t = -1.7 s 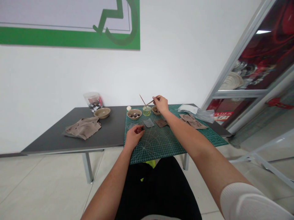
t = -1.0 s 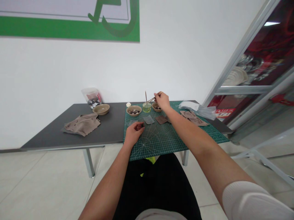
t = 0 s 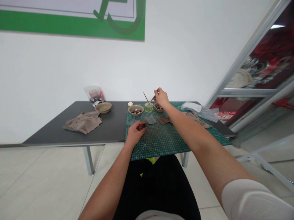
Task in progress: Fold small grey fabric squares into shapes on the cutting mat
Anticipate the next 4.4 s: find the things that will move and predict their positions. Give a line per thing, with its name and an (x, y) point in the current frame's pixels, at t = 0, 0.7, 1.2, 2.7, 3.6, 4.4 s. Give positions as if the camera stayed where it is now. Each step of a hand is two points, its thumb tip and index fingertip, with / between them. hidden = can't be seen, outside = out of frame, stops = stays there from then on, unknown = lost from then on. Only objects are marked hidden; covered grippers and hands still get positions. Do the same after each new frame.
right hand: (154, 89)/(155, 92) (151, 96)/(152, 99) (144, 116)/(148, 117) (160, 108)/(162, 108) (159, 108)/(163, 106) (160, 105)/(163, 104)

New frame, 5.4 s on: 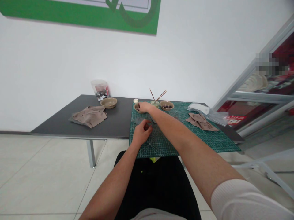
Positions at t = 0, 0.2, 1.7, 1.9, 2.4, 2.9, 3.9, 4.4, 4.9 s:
dark grey fabric square: (177, 120) (177, 120) (177, 120) (177, 120) (177, 120) (177, 119) (165, 117) (157, 121) (157, 122)
right hand: (137, 109)/(138, 106) (137, 109)/(139, 105) (152, 124)/(152, 124) (158, 125)/(157, 124) (170, 122)/(171, 119) (177, 121)/(176, 121) (166, 120)/(167, 122) (155, 125)/(158, 119) (154, 125)/(154, 124)

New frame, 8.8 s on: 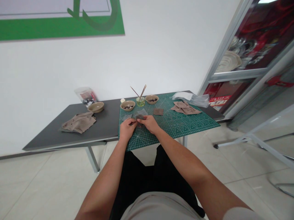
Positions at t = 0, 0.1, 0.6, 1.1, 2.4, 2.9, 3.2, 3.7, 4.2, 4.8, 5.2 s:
dark grey fabric square: (140, 117) (140, 117) (141, 117) (142, 117) (138, 119) (138, 117) (138, 117) (139, 118) (143, 115) (141, 122) (142, 125)
left hand: (136, 122)/(137, 124) (136, 123)/(137, 124) (137, 122)/(137, 123) (137, 122)/(137, 122) (135, 125)/(136, 124) (136, 125)/(136, 124) (135, 124)/(136, 124) (136, 125)/(136, 126) (138, 123)/(136, 122) (138, 123)/(138, 120) (140, 127)/(143, 121)
right hand: (137, 120)/(137, 122) (136, 121)/(136, 121) (137, 120)/(138, 122) (137, 120)/(138, 121) (136, 122)/(136, 122) (137, 121)/(138, 121) (136, 121)/(136, 122) (137, 122)/(137, 124) (140, 117)/(139, 119) (141, 124)/(141, 118) (142, 124)/(141, 123)

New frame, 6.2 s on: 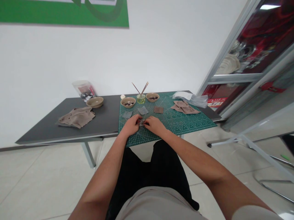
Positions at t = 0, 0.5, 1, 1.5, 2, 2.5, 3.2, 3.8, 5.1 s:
dark grey fabric square: (142, 122) (143, 121) (142, 122) (142, 122) (142, 121) (146, 122) (161, 105) (159, 107) hidden
right hand: (143, 126)/(142, 126) (144, 123)/(144, 121) (143, 124)/(143, 122) (142, 126)/(143, 124) (142, 126)/(142, 125) (142, 124)/(144, 118) (161, 108)/(162, 105) (159, 108)/(160, 108) (162, 110)/(157, 107)

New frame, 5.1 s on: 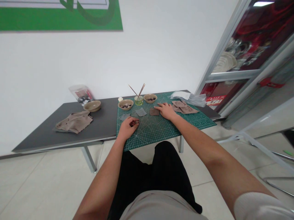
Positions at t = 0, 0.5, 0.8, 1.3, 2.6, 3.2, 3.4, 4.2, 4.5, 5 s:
brown square with pale grey back: (154, 112) (153, 108) (154, 105) (147, 117) (145, 120) (140, 120) (142, 122) (139, 124) (139, 123) (137, 118)
light grey fabric square: (141, 112) (141, 112) (141, 112) (141, 112) (141, 112) (141, 112) (139, 112) (129, 117) (135, 115) hidden
left hand: (138, 124)/(139, 121) (138, 124)/(139, 121) (139, 122)/(138, 122) (137, 122)/(139, 121) (141, 125)/(141, 124) (138, 124)/(134, 127) (139, 125)/(135, 128) (139, 126)/(134, 129) (139, 127)/(135, 129) (135, 122)/(131, 125)
right hand: (160, 110)/(155, 107) (158, 109)/(157, 109) (160, 105)/(159, 106) (146, 115)/(148, 113) (145, 123)/(145, 122) (142, 112)/(143, 107) (138, 116)/(140, 108) (128, 121)/(125, 117) (132, 119)/(131, 114) (140, 108)/(136, 114)

